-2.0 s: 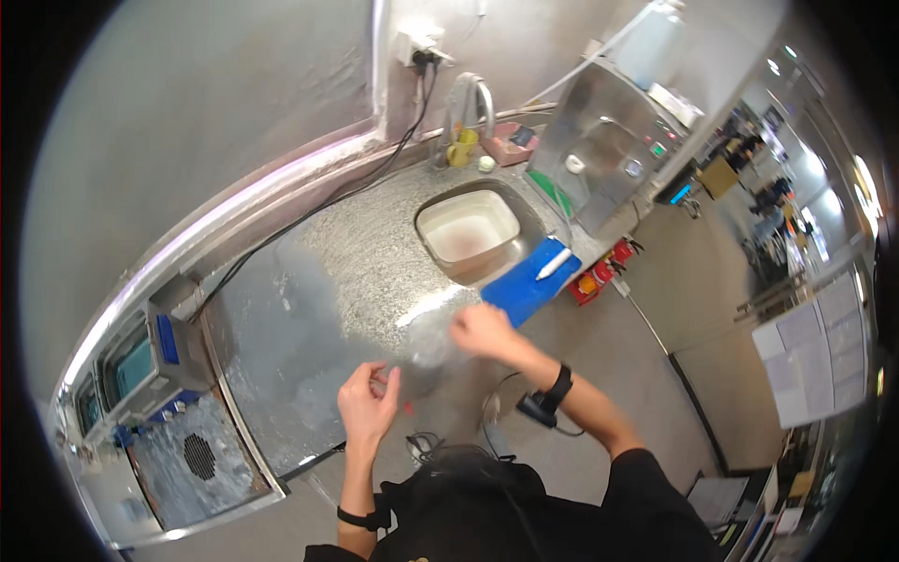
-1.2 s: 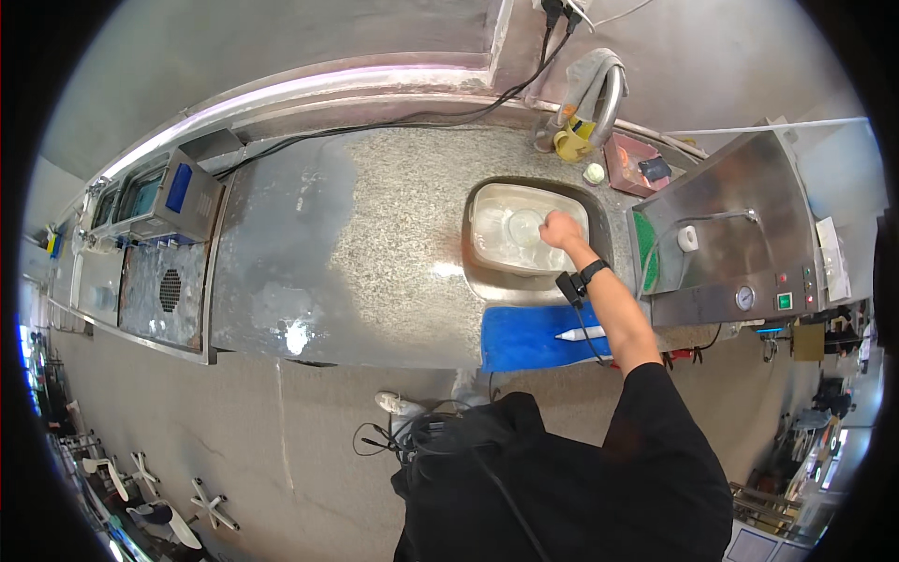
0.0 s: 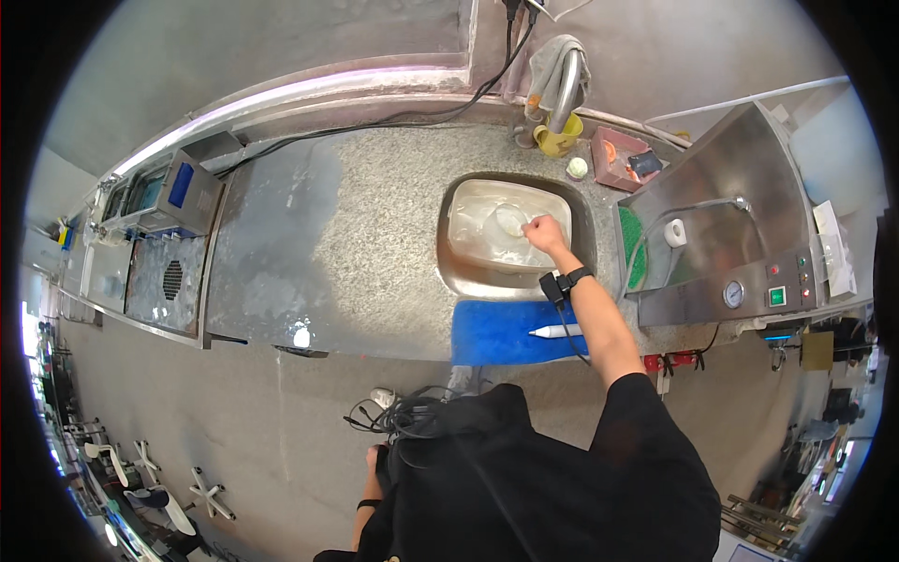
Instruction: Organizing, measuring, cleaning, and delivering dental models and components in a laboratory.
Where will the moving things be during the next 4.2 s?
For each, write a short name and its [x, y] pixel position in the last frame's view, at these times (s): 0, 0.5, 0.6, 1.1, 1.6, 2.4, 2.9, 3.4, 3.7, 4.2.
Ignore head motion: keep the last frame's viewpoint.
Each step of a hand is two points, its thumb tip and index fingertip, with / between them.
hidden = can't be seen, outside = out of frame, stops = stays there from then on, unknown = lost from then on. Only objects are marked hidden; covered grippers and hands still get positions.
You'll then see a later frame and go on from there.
clear plastic cup: [508, 222] [510, 220] [506, 222] [504, 223] [524, 231] [523, 239] [489, 223] [524, 223] [521, 219] [475, 221]
right hand: [525, 227]/[529, 233] [525, 229]/[529, 231] [524, 227]/[528, 230] [517, 234]/[521, 242] [527, 217]/[530, 215] [538, 225]/[538, 222] [494, 216]/[493, 214] [535, 234]/[545, 233] [538, 218]/[546, 219] [494, 218]/[500, 222]

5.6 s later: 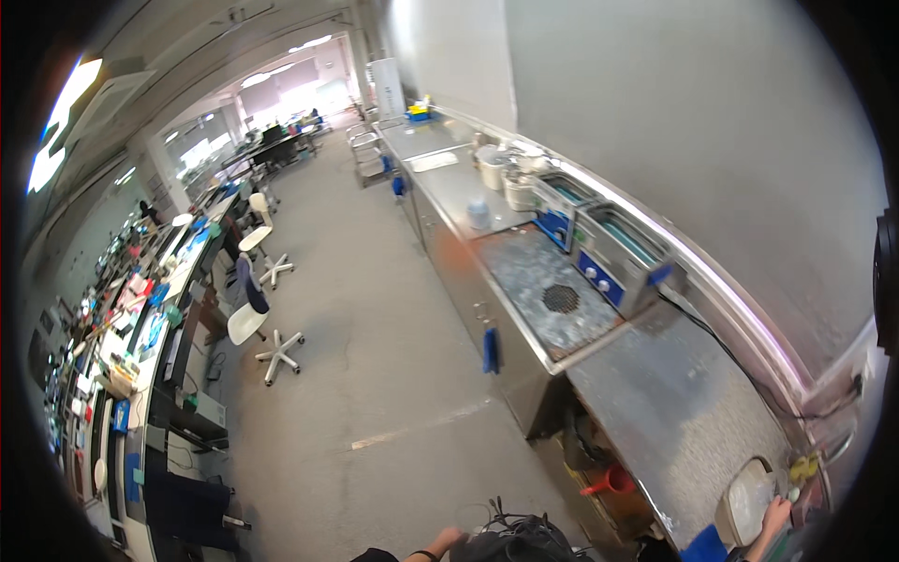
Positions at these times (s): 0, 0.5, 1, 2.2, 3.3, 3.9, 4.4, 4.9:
clear plastic cup: hidden [633, 353] [426, 227] [400, 155] [389, 125] [395, 121] [397, 119] [389, 117]
left hand: [475, 533]/[467, 537] [389, 492]/[393, 499] [350, 467]/[357, 481] [323, 266]/[323, 275] [345, 157]/[346, 160] [348, 176]/[347, 179] [361, 153]/[361, 156] [355, 165]/[354, 167]
right hand: [781, 495]/[782, 501] [657, 355]/[663, 361] [446, 228]/[447, 235] [407, 153]/[408, 158] [394, 123]/[395, 127] [393, 126]/[394, 123] [396, 122]/[397, 120] [389, 121]/[389, 122]

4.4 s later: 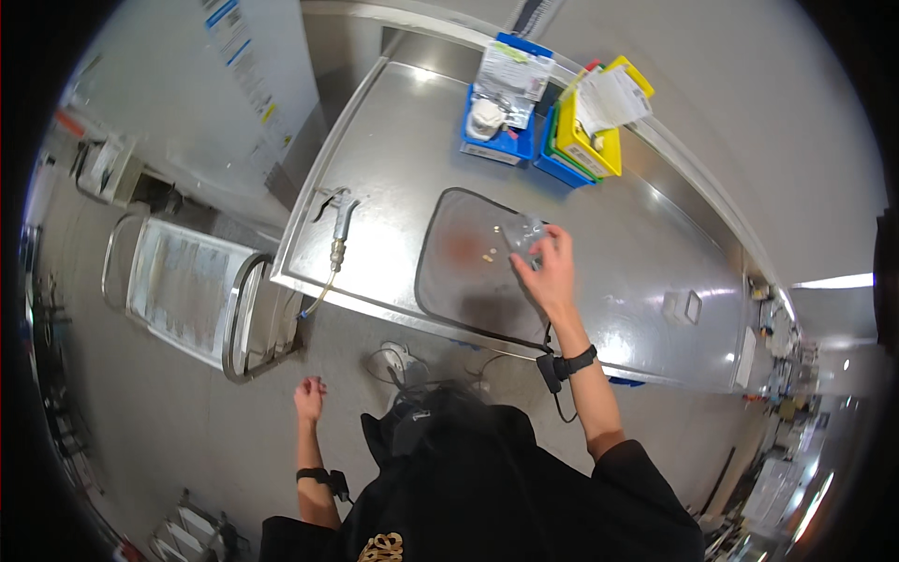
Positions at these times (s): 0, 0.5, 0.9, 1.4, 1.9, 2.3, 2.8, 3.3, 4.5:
clear plastic cup: [524, 236] [594, 311] [666, 429] [606, 525] [651, 502] [749, 402] [775, 370] [775, 370] hidden
left hand: [315, 378]/[321, 382] [365, 421]/[367, 424] [435, 420]/[434, 425] [598, 386]/[593, 389] [646, 379]/[641, 381] [646, 416]/[642, 419] [653, 449]/[650, 451] [643, 463]/[636, 464] [544, 516]/[543, 513]
right hand: [524, 253]/[544, 253] [601, 322]/[598, 327] [656, 429]/[647, 431] [592, 526]/[586, 525] [639, 506]/[634, 504] [744, 409]/[740, 408] [760, 382]/[756, 381] [684, 447]/[681, 451] [561, 422]/[555, 420]

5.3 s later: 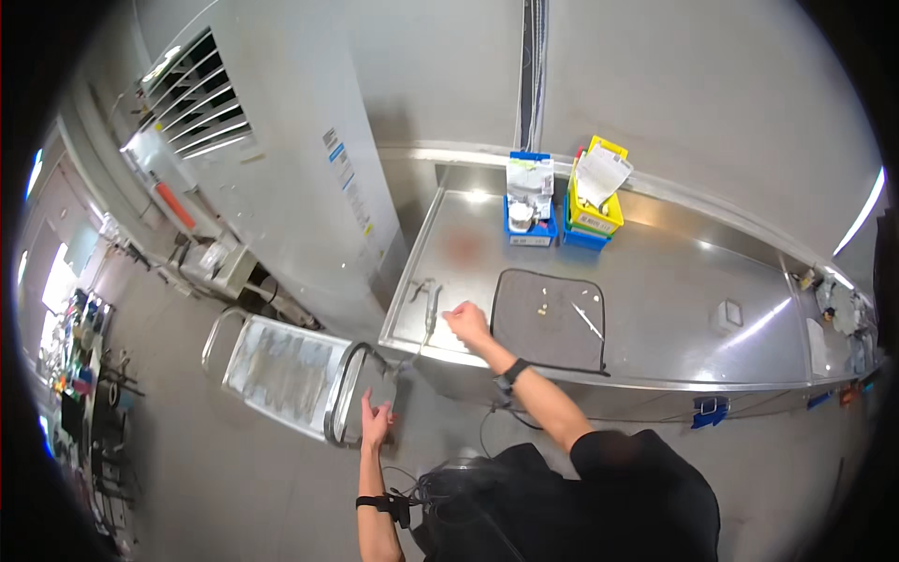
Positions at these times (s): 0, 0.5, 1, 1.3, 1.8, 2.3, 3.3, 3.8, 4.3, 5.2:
metal air blow gun with hose: [430, 306] [447, 299] [586, 325] [657, 347] [589, 364] [548, 361] [547, 364] [555, 365] [575, 354] [582, 364]
small ivory dental bridge: [542, 312] [542, 312] [542, 312] [542, 312] [538, 305] hidden hidden hidden [517, 315] [527, 315]
left hand: [386, 402]/[376, 391] [372, 366]/[370, 366] [447, 329]/[449, 325] [530, 308]/[529, 304] [530, 312]/[530, 306] [483, 374]/[486, 369] [494, 371]/[498, 367] [501, 374]/[505, 369] [515, 321]/[511, 319] [539, 312]/[539, 305]
right hand: [444, 315]/[453, 319] [436, 310]/[435, 311] [609, 332]/[600, 318] [665, 368]/[646, 361] [571, 381]/[568, 381] [534, 379]/[530, 381] [536, 381]/[529, 381] [541, 383]/[536, 380] [556, 373]/[555, 373] [560, 380]/[562, 381]

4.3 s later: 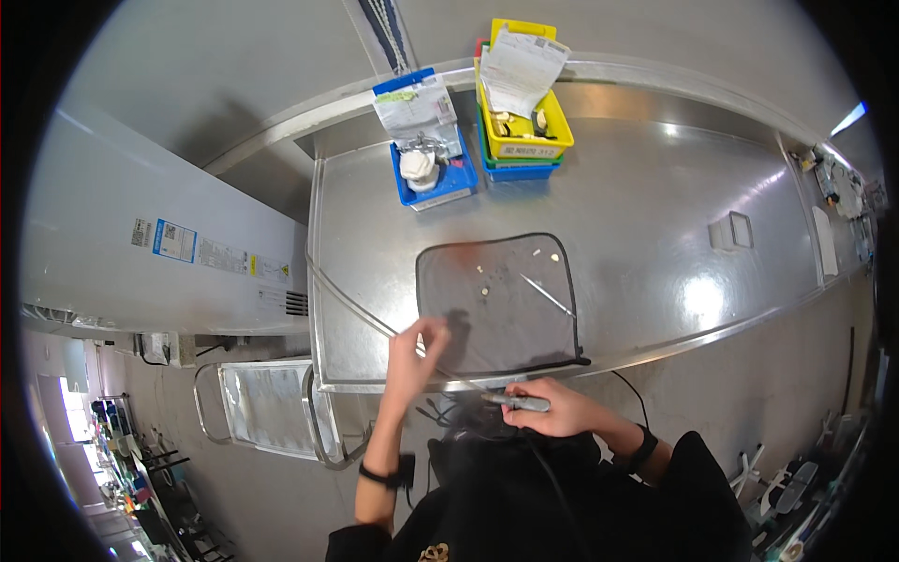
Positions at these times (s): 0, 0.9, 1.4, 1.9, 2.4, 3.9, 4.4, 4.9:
metal air blow gun with hose: [525, 402] [538, 407] [532, 405] [512, 407] [514, 410] [386, 380] [371, 337] [375, 335]
small ivory dental bridge: [447, 325] [459, 315] [466, 310] stops
small ivory dental crown: [485, 291] [480, 290] [461, 341] [460, 392] [464, 396] hidden hidden [476, 326]
left hand: [446, 333]/[441, 328] [479, 294]/[476, 286] [454, 343]/[448, 347] [452, 394]/[454, 385] [457, 397]/[460, 389] [381, 409]/[378, 407] [374, 366]/[366, 365] [414, 400]/[406, 398]
right hand: [508, 416]/[508, 412] [516, 419]/[520, 415] [510, 416]/[513, 406] [497, 418]/[501, 405] [500, 421]/[498, 407] [436, 359]/[457, 317] [547, 160]/[562, 121] [534, 169]/[543, 157]

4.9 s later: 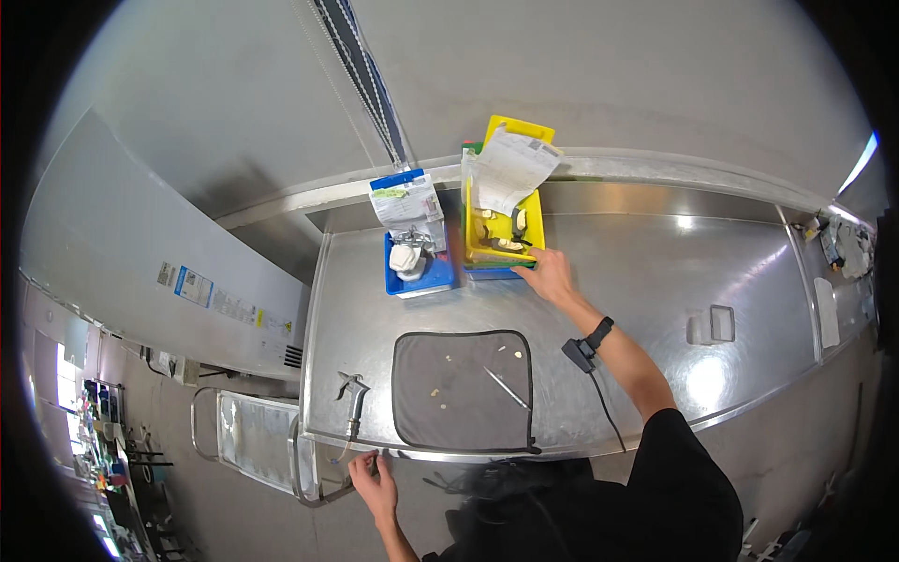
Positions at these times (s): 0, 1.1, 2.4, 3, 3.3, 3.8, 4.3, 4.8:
stacked yellow and green trays with papers: [504, 229] [625, 292] [603, 245] stops
blue tray with yellow form and red clips: [494, 273] [494, 273] [542, 311] [583, 392] stops
tan partial dental model: hidden [492, 276] [530, 332] [565, 409] [563, 407] [563, 407] [561, 405] [566, 438]
tan partial dental model: hidden [484, 259] [517, 317] [554, 386] [556, 382] [574, 365] stops
small ivory dental crown: [442, 406] [442, 406] [442, 406] [434, 410] [445, 413] [464, 415] [524, 427] [557, 438]
left hand: [380, 459]/[373, 455] [404, 431]/[398, 428] [433, 427]/[427, 423] [439, 414]/[436, 415] [443, 417]/[439, 419] [460, 421]/[455, 417] [521, 439]/[517, 432] [547, 453]/[549, 439]
right hand: [516, 269]/[527, 257] [630, 334]/[640, 326] [548, 329]/[563, 324] [586, 400]/[596, 392] [562, 395]/[573, 387] [582, 381]/[586, 370] [576, 409]/[577, 404] [573, 441]/[570, 431]

